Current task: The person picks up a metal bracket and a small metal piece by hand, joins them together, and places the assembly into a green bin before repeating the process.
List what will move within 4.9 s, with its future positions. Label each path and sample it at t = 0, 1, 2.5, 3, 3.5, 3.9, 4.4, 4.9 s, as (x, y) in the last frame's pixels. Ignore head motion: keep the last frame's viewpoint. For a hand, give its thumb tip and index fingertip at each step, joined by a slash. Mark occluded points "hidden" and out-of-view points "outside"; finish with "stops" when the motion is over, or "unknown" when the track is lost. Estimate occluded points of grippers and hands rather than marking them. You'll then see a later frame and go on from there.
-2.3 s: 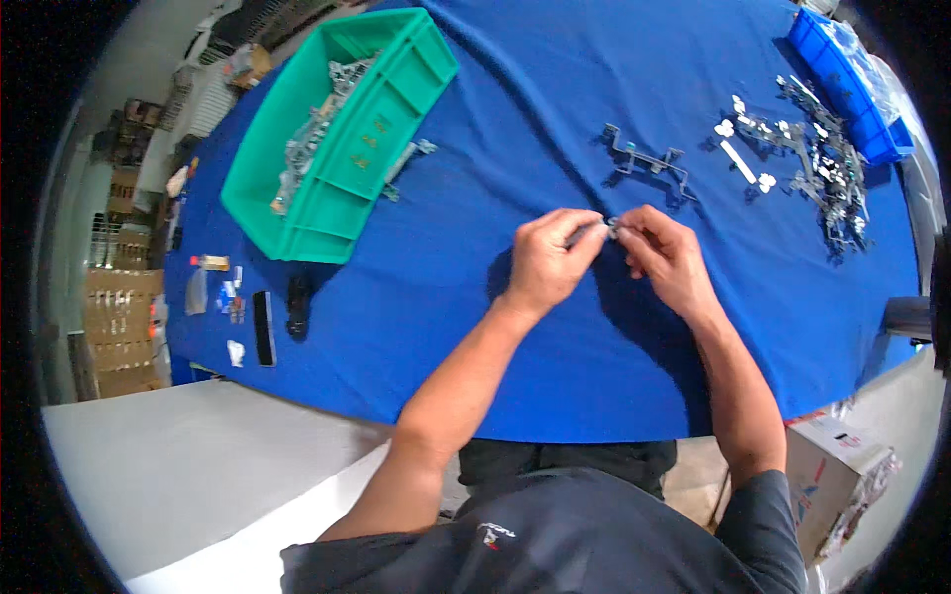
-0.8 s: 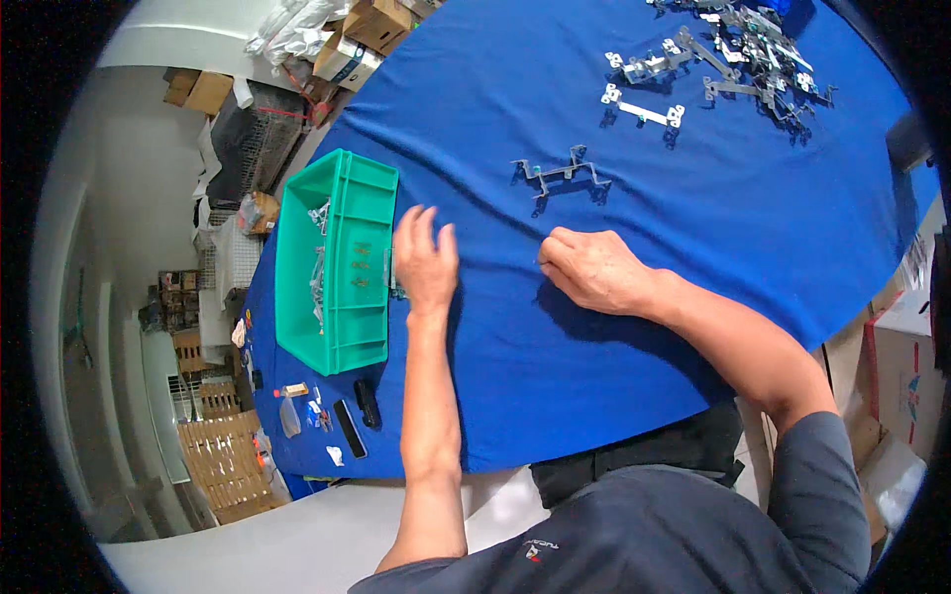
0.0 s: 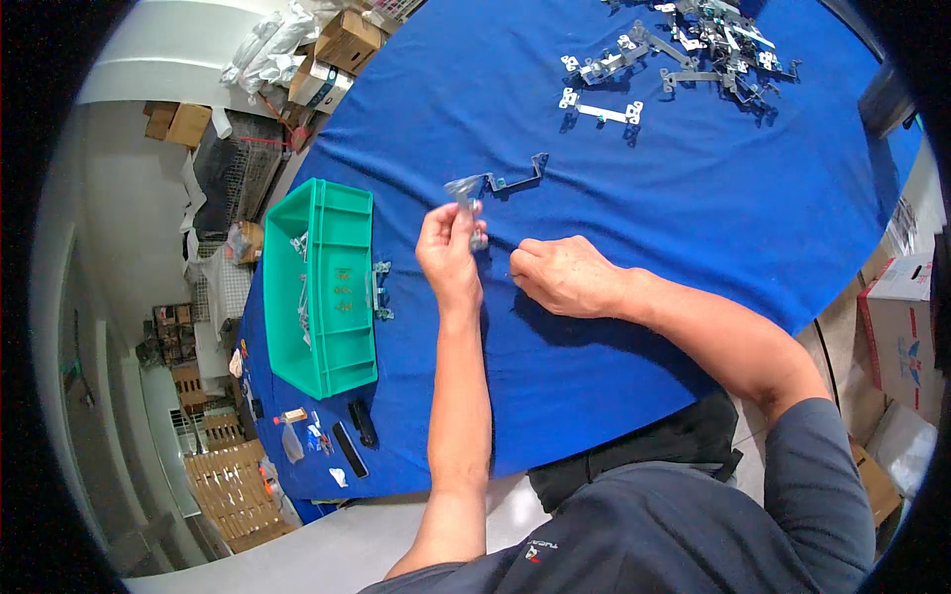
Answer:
bent metal bracket: (470, 212) (499, 277) (516, 271) (497, 271) (502, 272) stops
small thin metal piece: hidden (527, 255) (535, 254) (534, 250) (534, 246) (534, 243) (541, 226) hidden
left hand: (467, 210)/(458, 199) (497, 261)/(494, 243) (534, 267)/(521, 253) (517, 262)/(503, 253) (522, 266)/(510, 253) stops
right hand: (521, 280)/(527, 272) (533, 266)/(539, 261) (534, 246)/(533, 249) (544, 256)/(546, 257) (544, 252)/(546, 251) (540, 243)/(536, 245) (544, 232)/(546, 237) (547, 250)/(546, 250)

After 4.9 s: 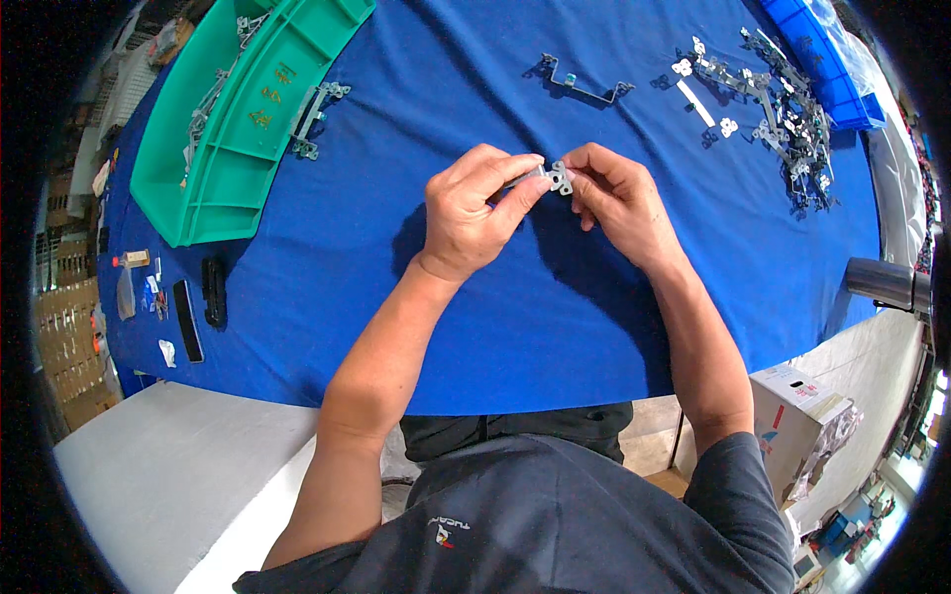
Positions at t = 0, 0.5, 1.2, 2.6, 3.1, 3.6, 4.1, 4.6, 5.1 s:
right hand: (564, 174)/(557, 173) (574, 155)/(565, 157) (567, 166)/(552, 161) (564, 177)/(557, 178) (566, 177)/(559, 179) (568, 165)/(554, 165) (566, 174)/(561, 177) (570, 163)/(555, 160) (566, 176)/(560, 180)

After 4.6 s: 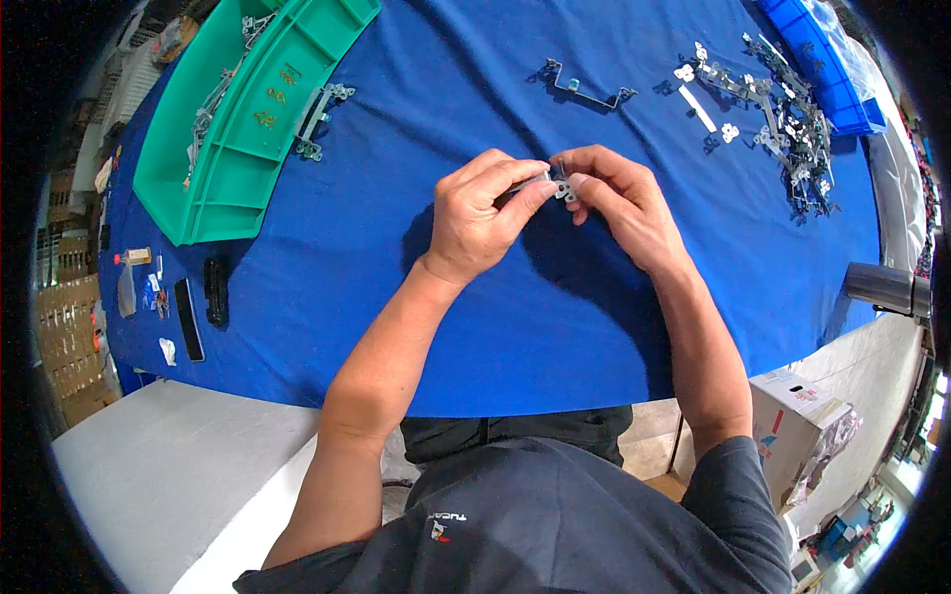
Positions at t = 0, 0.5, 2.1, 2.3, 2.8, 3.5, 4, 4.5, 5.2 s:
small thin metal piece: (563, 172) hidden hidden hidden hidden (581, 155) hidden hidden hidden
right hand: (573, 168)/(558, 165) (569, 180)/(563, 184) (572, 172)/(561, 174) (571, 173)/(561, 175) (570, 181)/(563, 184) (582, 158)/(573, 166) (570, 180)/(565, 182) (575, 168)/(568, 173) (574, 166)/(562, 167)

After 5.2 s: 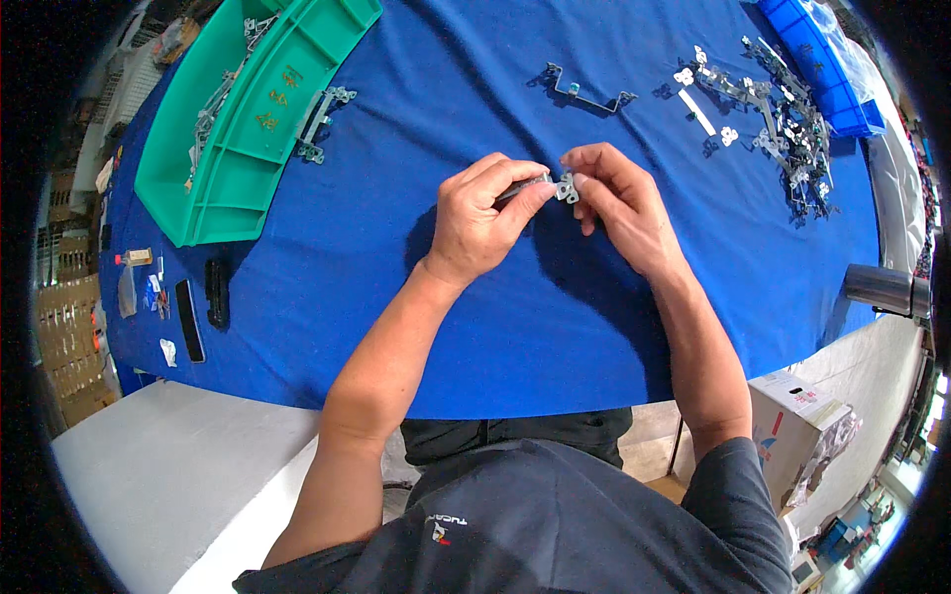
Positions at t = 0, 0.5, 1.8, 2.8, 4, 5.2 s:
bent metal bracket: (532, 183) (528, 180) (526, 178) (548, 204) (515, 183) (516, 185)
left hand: (549, 186)/(540, 174) (546, 183)/(537, 172) (547, 181)/(536, 169) (563, 207)/(556, 191) (528, 179)/(521, 167) (532, 177)/(525, 169)
right hand: (574, 169)/(562, 171) (578, 170)/(571, 179) (570, 182)/(567, 187) (589, 166)/(584, 173) (562, 195)/(568, 187) (560, 190)/(562, 180)

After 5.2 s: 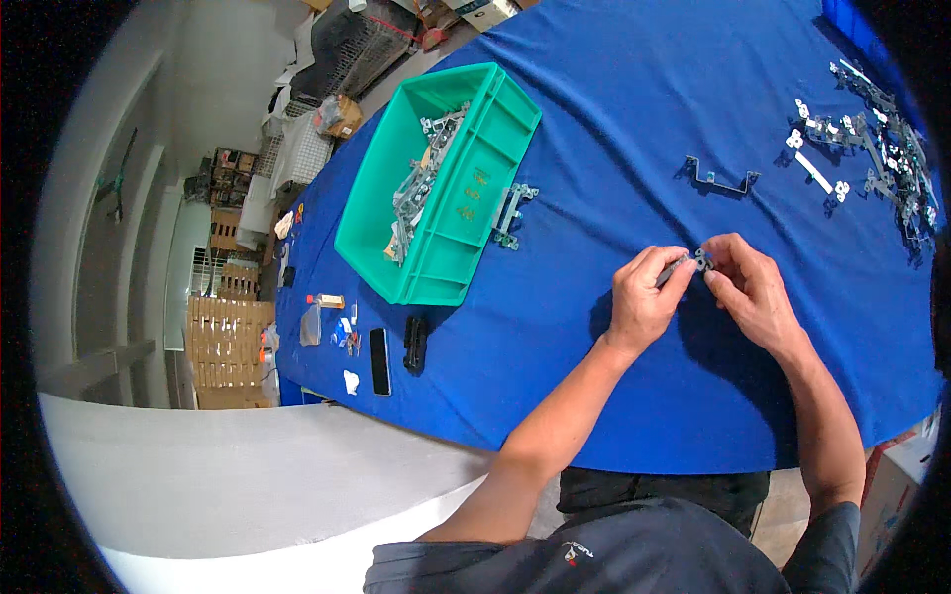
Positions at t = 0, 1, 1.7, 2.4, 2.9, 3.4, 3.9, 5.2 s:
bent metal bracket: (678, 266) (675, 263) (654, 252) (669, 264) (663, 257) (668, 260) (681, 267) (667, 257)
small thin metal piece: hidden hidden (696, 253) (703, 253) (709, 252) (707, 256) hidden (718, 243)
left hand: (689, 258)/(684, 251) (688, 256)/(682, 249) (662, 247)/(661, 237) (682, 255)/(679, 248) (676, 249)/(672, 241) (680, 250)/(676, 239) (694, 260)/(690, 251) (681, 249)/(676, 240)

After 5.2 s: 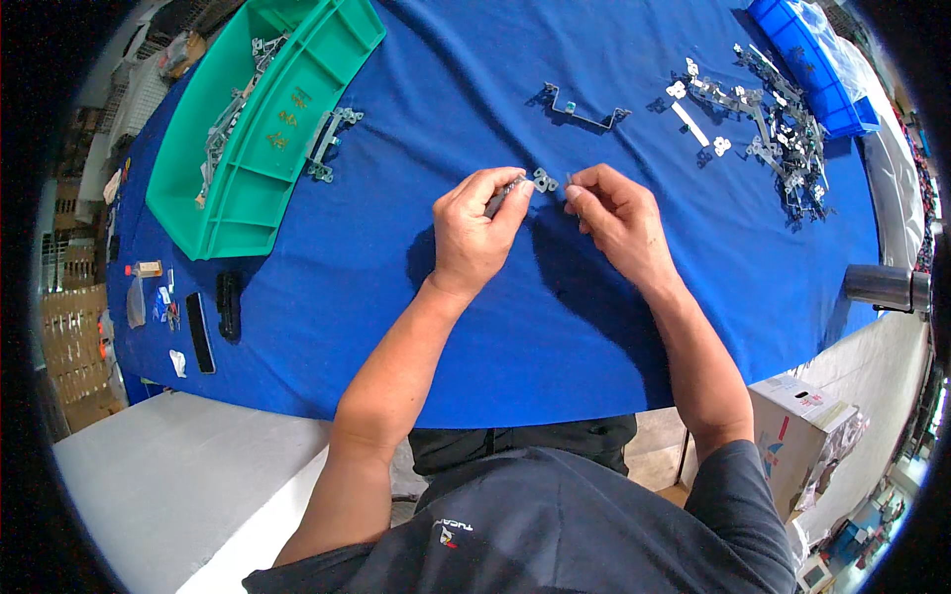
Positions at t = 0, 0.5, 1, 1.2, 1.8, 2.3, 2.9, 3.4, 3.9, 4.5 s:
bent metal bracket: (507, 192) (515, 195) (524, 200) (506, 191) (515, 195) (518, 193) (517, 190) (520, 191) (517, 181) (531, 197)
left hand: (525, 183)/(519, 174) (534, 185)/(528, 176) (540, 194)/(535, 185) (523, 183)/(519, 174) (534, 188)/(528, 178) (532, 185)/(532, 167) (488, 172)/(533, 165) (497, 163)/(514, 137) (527, 177)/(527, 156) (550, 207)/(542, 181)
right hand: (571, 188)/(569, 194) (562, 200)/(570, 199) (572, 186)/(577, 179) (565, 196)/(563, 200) (560, 201)/(560, 187) (579, 187)/(581, 179) (574, 189)/(578, 179) (549, 210)/(555, 216) (562, 196)/(559, 195) (567, 194)/(563, 193)

